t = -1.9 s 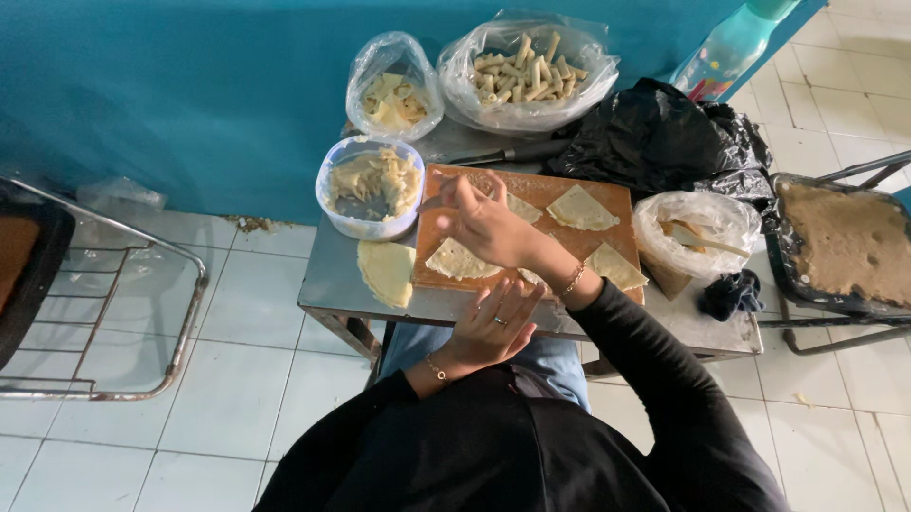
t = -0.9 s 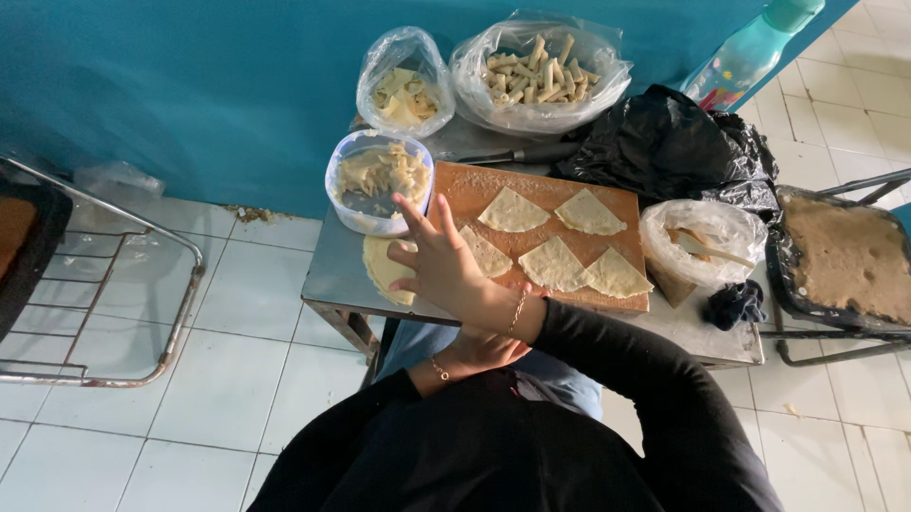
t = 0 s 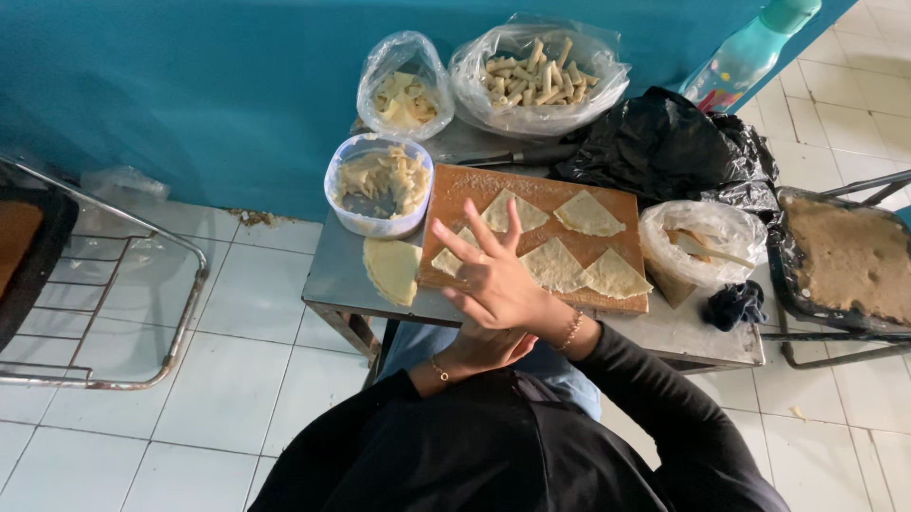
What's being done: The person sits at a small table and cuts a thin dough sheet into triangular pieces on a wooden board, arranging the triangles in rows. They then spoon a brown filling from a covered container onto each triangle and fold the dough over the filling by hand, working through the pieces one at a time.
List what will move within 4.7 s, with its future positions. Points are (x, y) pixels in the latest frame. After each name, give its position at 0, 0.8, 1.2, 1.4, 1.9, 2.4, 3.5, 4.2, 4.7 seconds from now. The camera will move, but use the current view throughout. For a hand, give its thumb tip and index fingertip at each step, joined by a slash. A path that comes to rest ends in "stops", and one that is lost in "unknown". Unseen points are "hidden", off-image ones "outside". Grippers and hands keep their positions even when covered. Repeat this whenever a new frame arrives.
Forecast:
pale plastic spoon: (710, 252) (710, 252) (710, 252) (710, 252) (721, 263) (726, 248) (590, 265) (592, 263) (533, 255)
left hand: (541, 336)/(544, 301) (535, 338)/(541, 303) (535, 338)/(541, 301) (535, 337)/(541, 301) (537, 336)/(543, 300) (527, 341)/(538, 318) (521, 298)/(549, 265) (522, 299)/(543, 272) (458, 278)/(478, 255)
right hand: (448, 292)/(461, 284) (736, 261)/(742, 274) (741, 241)/(743, 260) (728, 247)/(733, 253) (738, 259)/(734, 261) (770, 256)/(757, 265) (625, 267)/(625, 268) (626, 264)/(626, 267) (567, 251)/(566, 252)

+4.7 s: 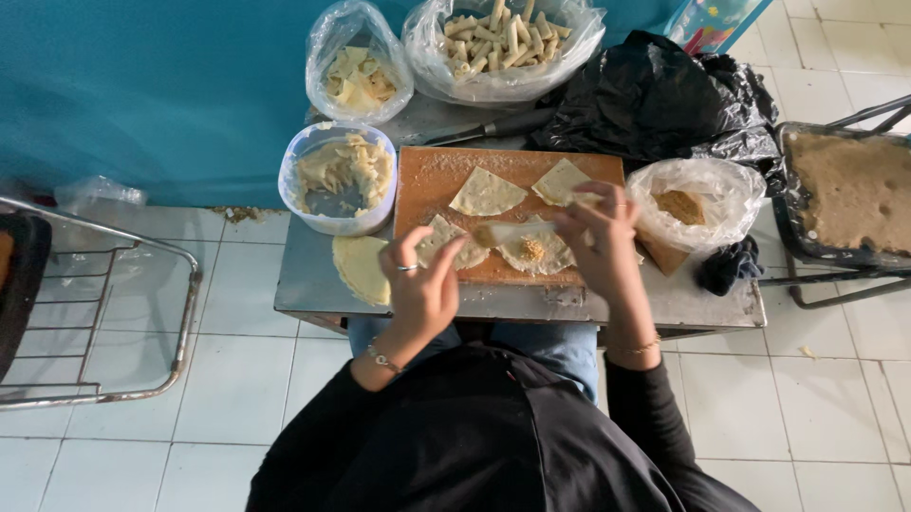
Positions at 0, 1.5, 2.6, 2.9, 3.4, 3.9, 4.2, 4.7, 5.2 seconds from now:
pale plastic spoon: (518, 232) (485, 230) (519, 175) (521, 174) (593, 166) (598, 183) (599, 183) (642, 162) (711, 212)
left hand: (445, 262)/(462, 237) (428, 271)/(451, 243) (462, 210)/(486, 178) (464, 217)/(483, 183) (476, 190)/(474, 189) (512, 256)/(514, 244) (515, 267)/(515, 257) (518, 267)/(516, 260) (525, 273)/(500, 274)
right hand: (556, 222)/(556, 223) (519, 222)/(519, 220) (547, 159)/(552, 161) (550, 154)/(553, 159) (632, 154)/(636, 157) (639, 198)/(645, 200) (641, 203)/(643, 203) (697, 184)/(701, 191) (738, 223)/(735, 225)

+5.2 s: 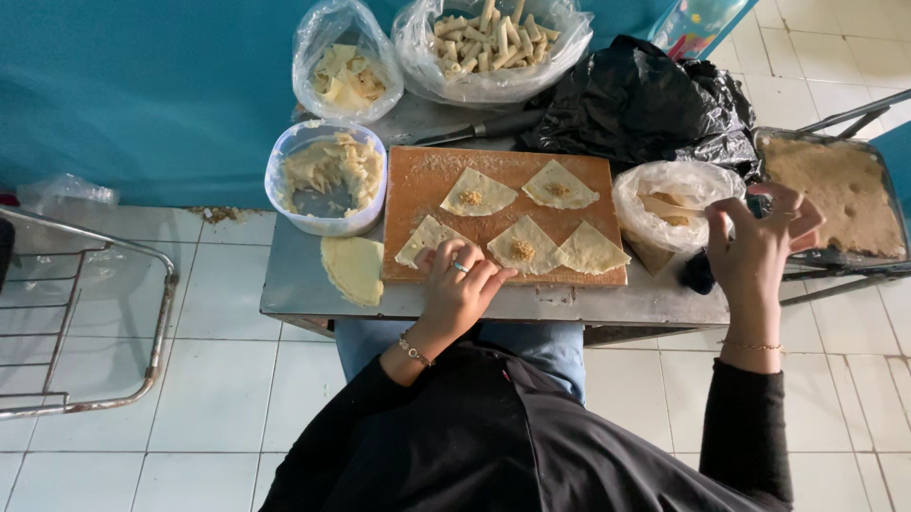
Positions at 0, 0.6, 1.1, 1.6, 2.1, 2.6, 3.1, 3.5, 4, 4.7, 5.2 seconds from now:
pale plastic spoon: (692, 213) (694, 211) (643, 236) (632, 240) (637, 233) (703, 211) (692, 214) stops
left hand: (513, 273)/(489, 275) (507, 271)/(506, 263) (557, 276)/(568, 249) (573, 262)/(595, 244) (570, 266)/(586, 248) (560, 244)/(548, 238) (499, 249)/(478, 244) (498, 252)/(489, 250) (499, 252)/(496, 250) (498, 253)/(506, 246) (512, 263)/(515, 248)
right hand: (716, 224)/(714, 226) (735, 216)/(726, 227) (689, 229)/(688, 236) (670, 232)/(670, 230) (673, 223)/(674, 226) (753, 224)/(742, 233) (597, 249)/(604, 243) (550, 269)/(562, 259) (550, 254)/(558, 246) (551, 259)/(563, 254) (542, 266)/(563, 239)

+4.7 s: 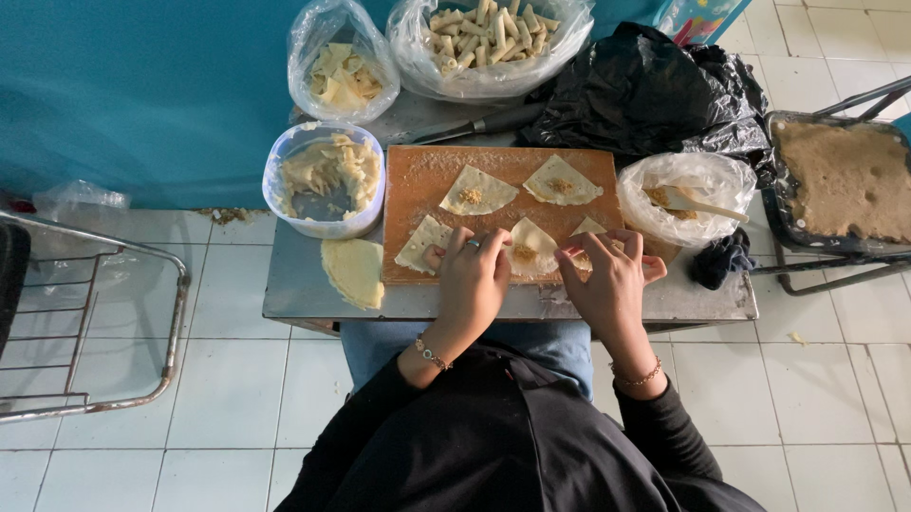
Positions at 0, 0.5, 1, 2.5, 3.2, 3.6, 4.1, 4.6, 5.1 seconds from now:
triangular dough piece: (531, 249) (528, 250) (521, 239) (524, 236) (522, 234) (522, 231) stops
left hand: (502, 249)/(509, 243) (516, 260)/(519, 245) (523, 264)/(527, 249) (521, 258)/(519, 241) (516, 266)/(515, 257) (521, 265)/(511, 259) (514, 257)/(510, 257) (513, 262)/(512, 252) (508, 255)/(511, 243)
right hand: (556, 255)/(568, 250) (547, 261)/(568, 234) (537, 266)/(555, 229) (534, 257)/(535, 246) (532, 270)/(530, 254) (529, 263)/(527, 252) (530, 265)/(531, 254) (531, 259)/(527, 250) (526, 256)/(524, 245)

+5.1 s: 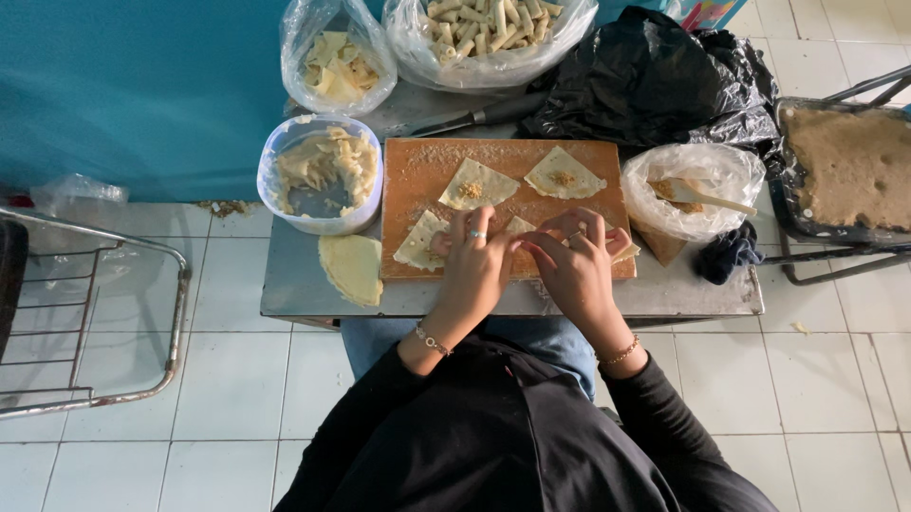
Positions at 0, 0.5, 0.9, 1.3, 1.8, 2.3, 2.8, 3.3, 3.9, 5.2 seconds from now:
triangular dough piece: (520, 229) (519, 226) (512, 223) (513, 216) (513, 211) (506, 209) hidden hidden hidden hidden
left hand: (510, 249)/(513, 236) (505, 260)/(513, 224) (502, 259)/(508, 221) (500, 251)/(506, 210) (499, 254)/(509, 207) (495, 256)/(506, 234) (457, 278)/(471, 265) (402, 253)/(394, 255) (413, 258)/(416, 251) (433, 276)/(439, 248)
right hand: (527, 250)/(526, 239) (538, 258)/(524, 234) (540, 247)/(518, 218) (539, 242)/(516, 213) (541, 237)/(516, 211) (522, 218)/(510, 206) (541, 154)/(528, 134) (506, 227)/(501, 216) (462, 247)/(472, 238) (452, 269)/(448, 233)

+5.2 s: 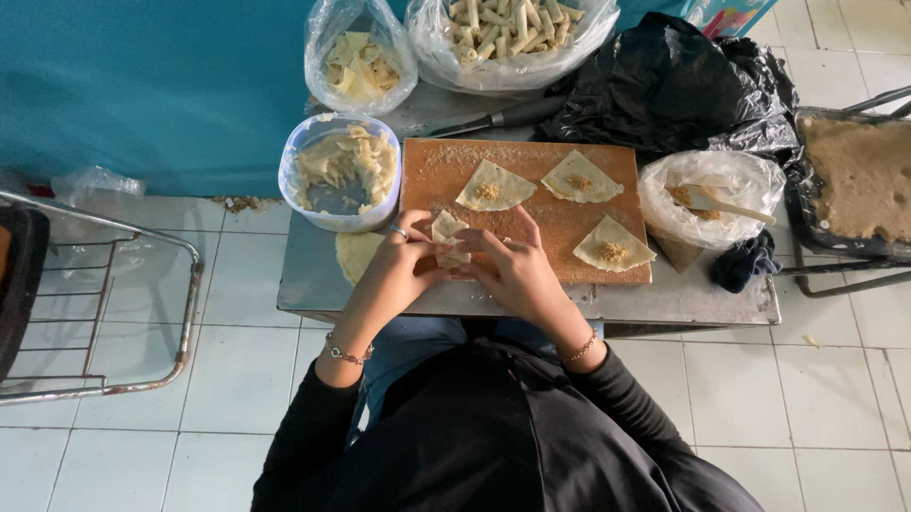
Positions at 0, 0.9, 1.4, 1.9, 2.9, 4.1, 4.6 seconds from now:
triangular dough piece: (450, 242) (448, 228) (451, 231) (448, 224) (445, 223) (437, 214) (431, 211)
left hand: (444, 276)/(451, 249) (444, 252)/(433, 243) (445, 261)/(439, 249) (439, 251)/(440, 239) (435, 260)/(439, 233) (419, 244)/(424, 207) (406, 228)/(413, 186)
right hand: (464, 270)/(461, 234) (459, 250)/(456, 244) (479, 264)/(460, 241) (462, 248)/(457, 238) (464, 245)/(450, 231) (465, 235)/(443, 202) (452, 216)/(437, 202)

